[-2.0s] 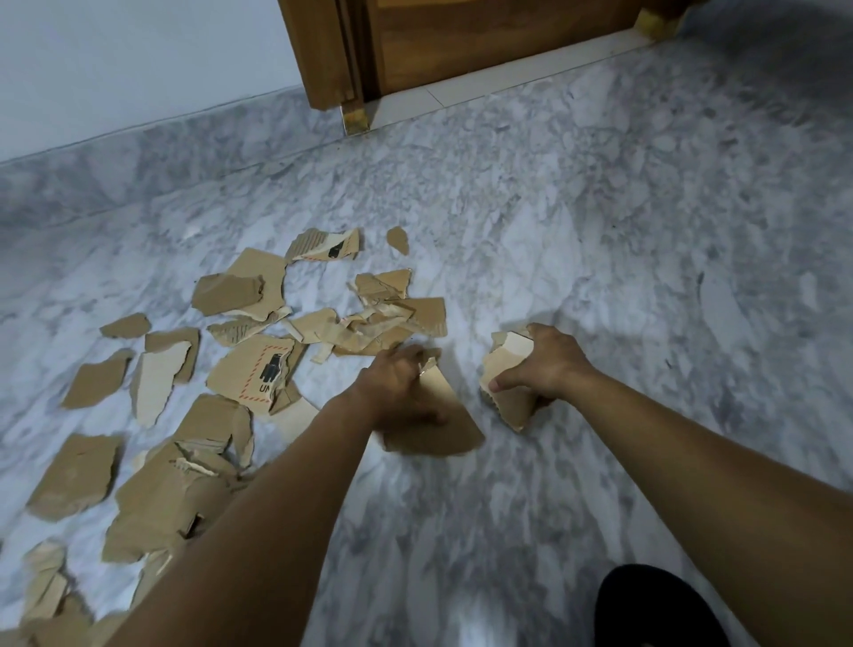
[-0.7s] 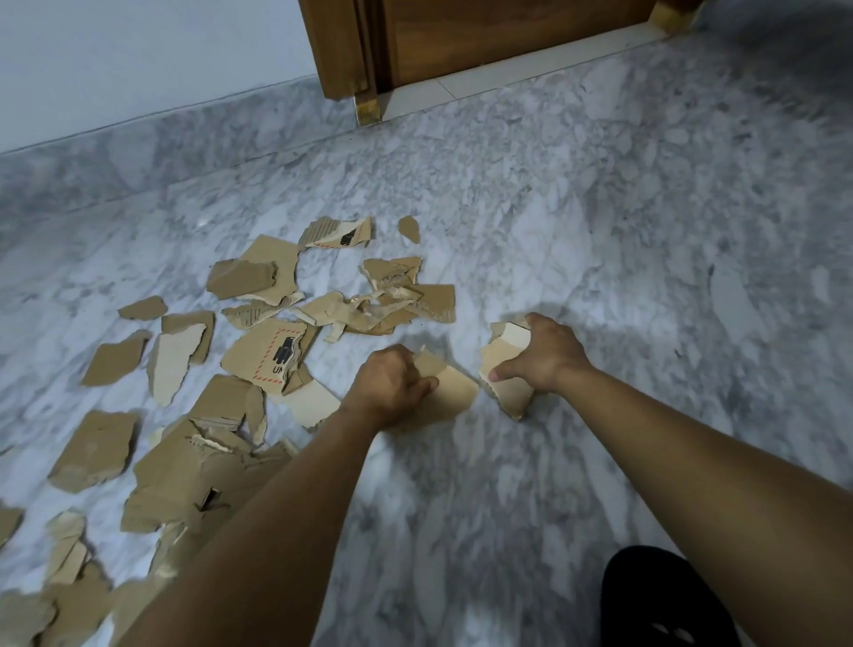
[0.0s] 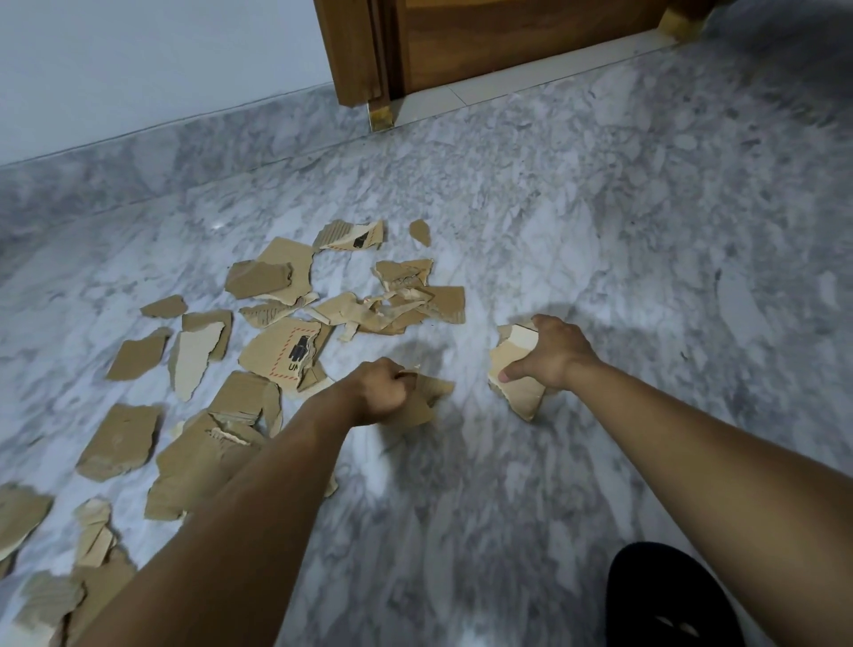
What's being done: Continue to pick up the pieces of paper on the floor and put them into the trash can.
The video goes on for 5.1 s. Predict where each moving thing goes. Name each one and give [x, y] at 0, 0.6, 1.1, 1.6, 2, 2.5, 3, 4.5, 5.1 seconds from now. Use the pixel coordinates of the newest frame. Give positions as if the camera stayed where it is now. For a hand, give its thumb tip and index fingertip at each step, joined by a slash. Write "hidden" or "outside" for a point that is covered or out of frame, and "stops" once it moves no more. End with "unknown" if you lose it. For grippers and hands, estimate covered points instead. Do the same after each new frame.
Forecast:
bunch of cardboard scraps with white corner: [516, 370] [503, 376] [506, 377] [479, 334] [447, 324] [484, 338] [409, 319] [456, 278] [419, 265]
bunch of brown cardboard scraps: [413, 398] [427, 408] [431, 398] [388, 358] [367, 324] [377, 301] [322, 303] [359, 251] [367, 254]
crumpled brown cardboard scrap: [403, 273] [403, 273] [403, 273] [403, 273] [403, 273] [403, 273] [387, 258] hidden hidden
left hand: [417, 374]/[405, 391] [451, 438]/[445, 408] [447, 422]/[431, 377] [398, 375]/[385, 352] [378, 330]/[355, 315] [378, 311]/[357, 292] [330, 288]/[312, 312] [370, 248]/[358, 245] [380, 253]/[370, 248]
right hand: [497, 375]/[531, 320] [482, 380]/[518, 326] [485, 379]/[519, 340] [462, 336]/[488, 285] [421, 326]/[443, 286] [458, 334]/[473, 319] [405, 311]/[411, 274] [439, 260]/[442, 257] [399, 252]/[414, 229]

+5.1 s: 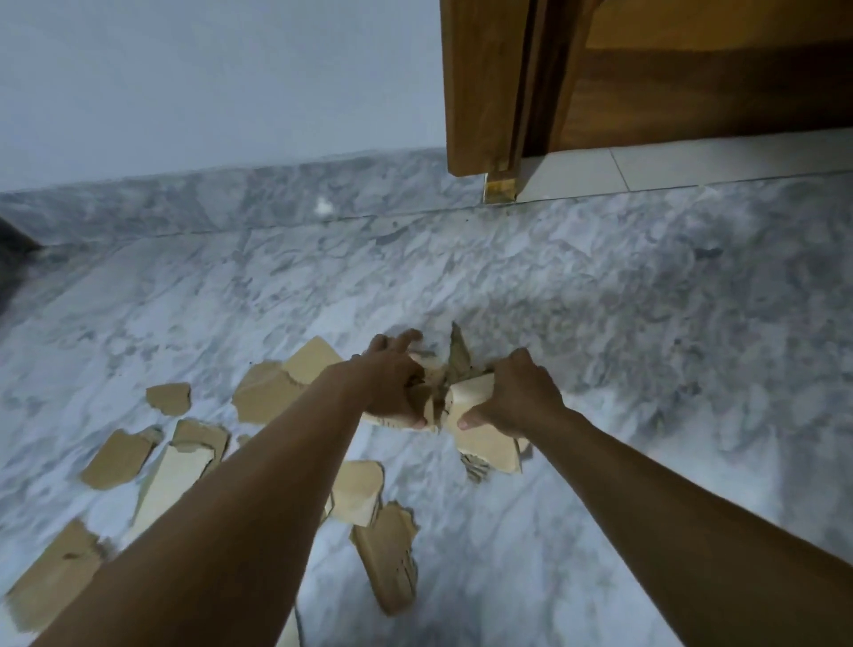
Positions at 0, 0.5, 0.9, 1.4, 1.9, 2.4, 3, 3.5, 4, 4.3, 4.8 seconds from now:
bunch of cardboard scraps with white corner: [482, 424] [488, 423] [461, 461] [411, 534] outside hidden hidden hidden hidden hidden hidden
bunch of brown cardboard scraps: [416, 396] [416, 390] [292, 407] [289, 576] outside hidden hidden hidden hidden hidden hidden
left hand: [426, 425]/[421, 393] [424, 413]/[410, 396] [311, 442]/[301, 438] [295, 545]/[285, 626] outside unknown
right hand: [454, 425]/[490, 376] [460, 421]/[485, 389] [416, 478]/[450, 426] [374, 555]/[381, 522] outside unknown

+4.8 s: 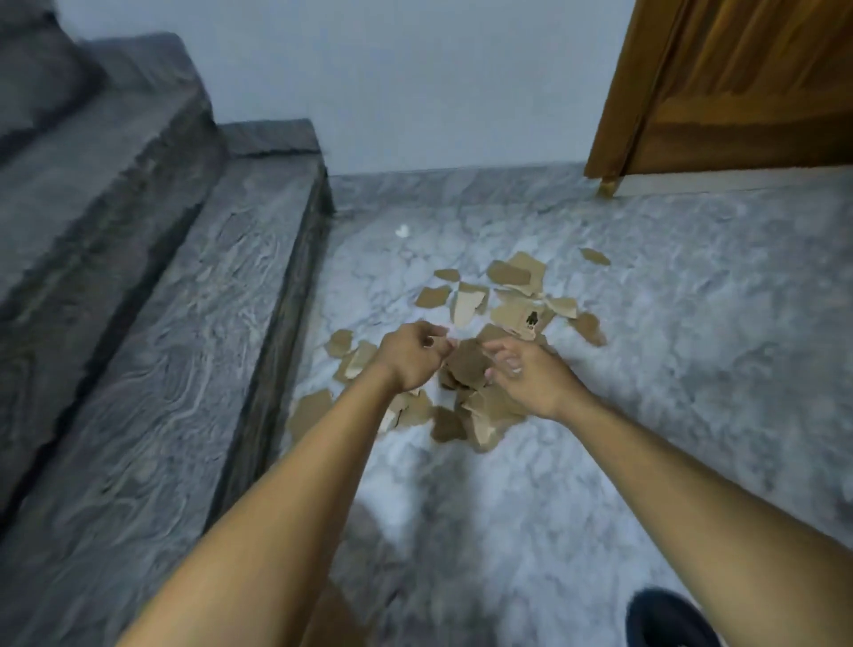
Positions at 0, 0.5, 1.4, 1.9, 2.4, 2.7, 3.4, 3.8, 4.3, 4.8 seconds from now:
stack of rounded brown cardboard scraps: [311, 412] [311, 412] [324, 430] [336, 406] [352, 407] [372, 370] [356, 378] [382, 400] [400, 395] [397, 407]
bunch of tan and cream cardboard scraps: [408, 410] [408, 410] [372, 417] [384, 416] [396, 414] [393, 416] [419, 395] [467, 409] [449, 423] [474, 388]
left hand: [453, 343]/[444, 340] [375, 349]/[355, 351] [345, 441]/[291, 429] [337, 413]/[326, 407] [351, 406]/[338, 415] [374, 360]/[356, 364] [361, 377]/[345, 384] [386, 398]/[368, 385] [395, 391]/[385, 372] [396, 412]/[391, 402]
right hand: [484, 374]/[480, 351] [430, 374]/[426, 341] [378, 428]/[385, 392] [408, 365]/[416, 366] [388, 439]/[406, 406] [392, 430]/[410, 383] [419, 414]/[416, 395] [482, 417]/[474, 415] [464, 426]/[454, 421] [488, 402]/[480, 383]

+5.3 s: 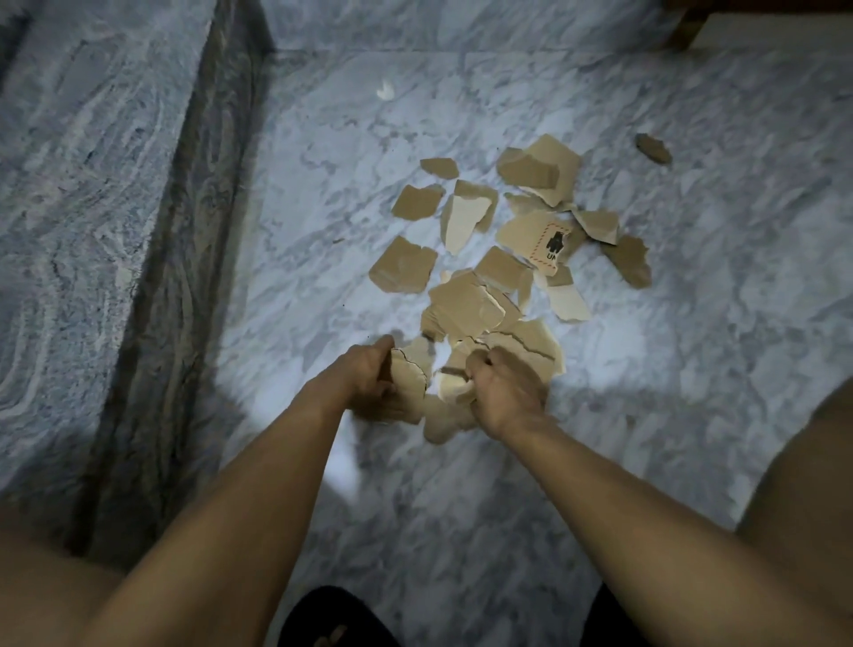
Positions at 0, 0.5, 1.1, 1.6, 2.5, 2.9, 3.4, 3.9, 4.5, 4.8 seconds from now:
stack of rounded brown cardboard scraps: [397, 383] [426, 366] [411, 394] [466, 390] [354, 375] [326, 347] [343, 378] [372, 379] [370, 377] [383, 344]
bunch of tan and cream cardboard scraps: [464, 378] [538, 333] [503, 368] [563, 365] [472, 363] [465, 362] [430, 408] [442, 364] [449, 299] [494, 324]
left hand: [390, 384]/[386, 354] [426, 371]/[422, 346] [409, 400]/[391, 385] [467, 396]/[448, 376] [353, 373]/[355, 358] [328, 345]/[319, 334] [344, 378]/[331, 369] [376, 377]/[364, 347] [377, 380]/[362, 347] [387, 352]/[386, 323]
right hand: [482, 401]/[476, 370] [528, 353]/[540, 328] [497, 389]/[543, 346] [558, 390]/[555, 351] [482, 384]/[500, 331] [474, 377]/[475, 352] [450, 424]/[448, 367] [440, 381]/[448, 330] [450, 308]/[466, 269] [495, 356]/[507, 314]

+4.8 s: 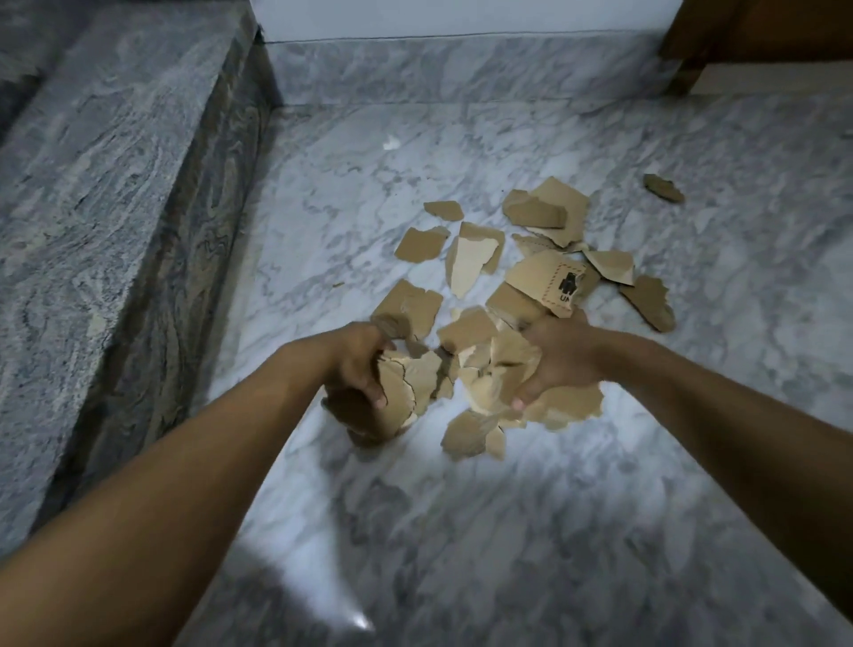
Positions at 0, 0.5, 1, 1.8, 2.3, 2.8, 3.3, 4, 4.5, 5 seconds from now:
stack of rounded brown cardboard scraps: [384, 398] [407, 406] [406, 377] [481, 425] [477, 428] [486, 432] [503, 456] [484, 439] [674, 376] hidden
bunch of tan and cream cardboard scraps: [507, 374] [471, 438] [525, 384] [565, 408] [565, 409] [642, 428] [636, 467] [631, 471] [800, 448] hidden
left hand: [387, 407]/[387, 373] [408, 403]/[412, 373] [408, 380]/[407, 362] [494, 406]/[496, 360] [490, 421]/[480, 371] [510, 437]/[508, 407] [511, 416]/[523, 384] [496, 439]/[501, 414] [746, 389]/[755, 343] unknown
right hand: [510, 411]/[521, 362] [482, 443]/[456, 411] [510, 389]/[517, 341] [548, 403]/[578, 361] [542, 407]/[578, 359] [616, 423]/[629, 386] [613, 448]/[633, 424] [614, 454]/[611, 424] [819, 422]/[790, 385] unknown

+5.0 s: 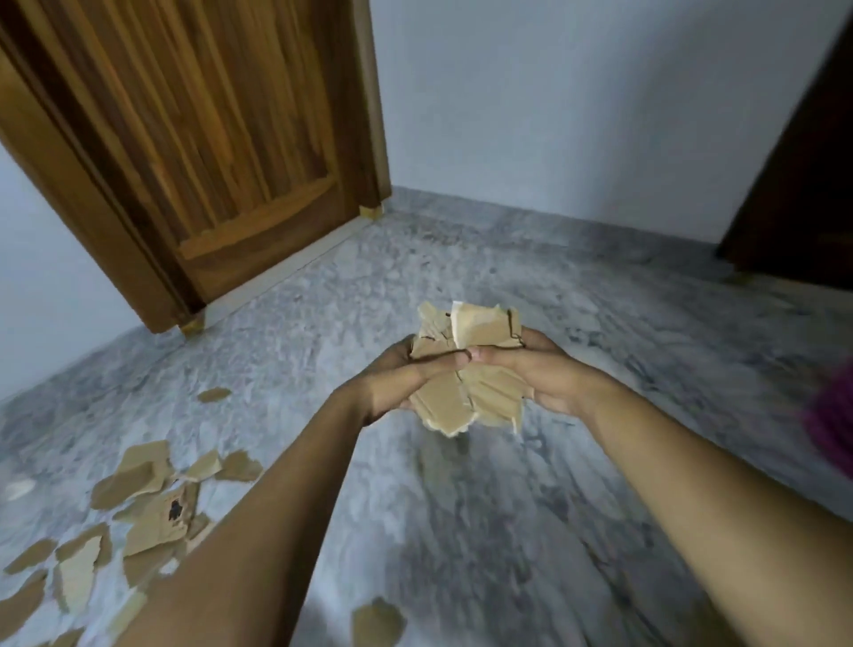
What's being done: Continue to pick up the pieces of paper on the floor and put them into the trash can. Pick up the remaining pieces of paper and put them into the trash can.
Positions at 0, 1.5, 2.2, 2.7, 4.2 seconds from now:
stack of rounded brown cardboard scraps: [440, 380] outside hidden hidden hidden
bunch of tan and cream cardboard scraps: [490, 364] outside hidden hidden hidden
squarish brown cardboard piece: [19, 604] [19, 604] [19, 604] [19, 604] outside
brown pentagonal cardboard scrap: [377, 623] [377, 623] [377, 623] outside [109, 612]
left hand: [467, 353]/[462, 351] outside/[841, 298] [339, 504]/[330, 498] outside/[147, 636] outside
right hand: [467, 354]/[461, 341] outside [396, 565]/[389, 502] outside/[359, 617] [134, 619]/[152, 573]

